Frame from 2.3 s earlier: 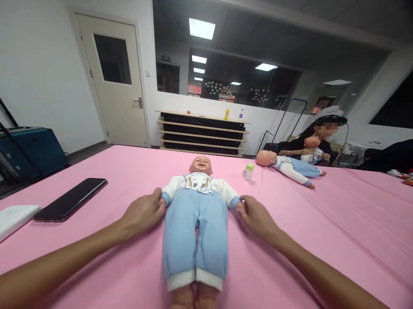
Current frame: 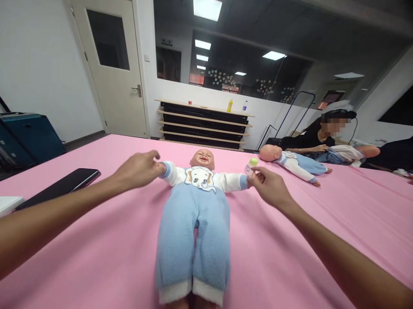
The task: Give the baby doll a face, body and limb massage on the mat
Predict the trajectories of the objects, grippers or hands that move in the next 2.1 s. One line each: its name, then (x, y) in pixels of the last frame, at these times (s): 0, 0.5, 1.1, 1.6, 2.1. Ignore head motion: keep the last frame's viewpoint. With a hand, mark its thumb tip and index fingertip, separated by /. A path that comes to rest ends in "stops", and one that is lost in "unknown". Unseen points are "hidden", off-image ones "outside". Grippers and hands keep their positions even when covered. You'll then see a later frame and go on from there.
left hand: (163, 166)/(159, 160) (187, 163)/(183, 160) (179, 150)/(175, 152) (159, 196)/(154, 195) (148, 203)/(139, 206)
right hand: (254, 177)/(253, 170) (221, 167)/(222, 167) (231, 161)/(232, 162) (248, 207)/(249, 203) (257, 220)/(261, 205)

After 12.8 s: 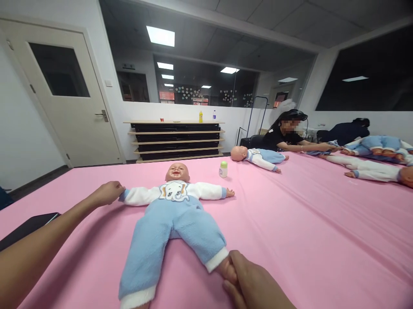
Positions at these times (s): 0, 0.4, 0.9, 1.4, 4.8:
baby doll in blue and white romper: (173, 213) (160, 216) (174, 212) (170, 213) (176, 215)
left hand: (127, 187)/(122, 193) (179, 179)/(178, 178) (130, 175)/(126, 179) (144, 165)/(139, 168) (157, 252)/(158, 215)
right hand: (237, 282)/(232, 278) (187, 211)/(179, 209) (238, 278)/(236, 282) (231, 234)/(223, 235) (201, 191)/(204, 190)

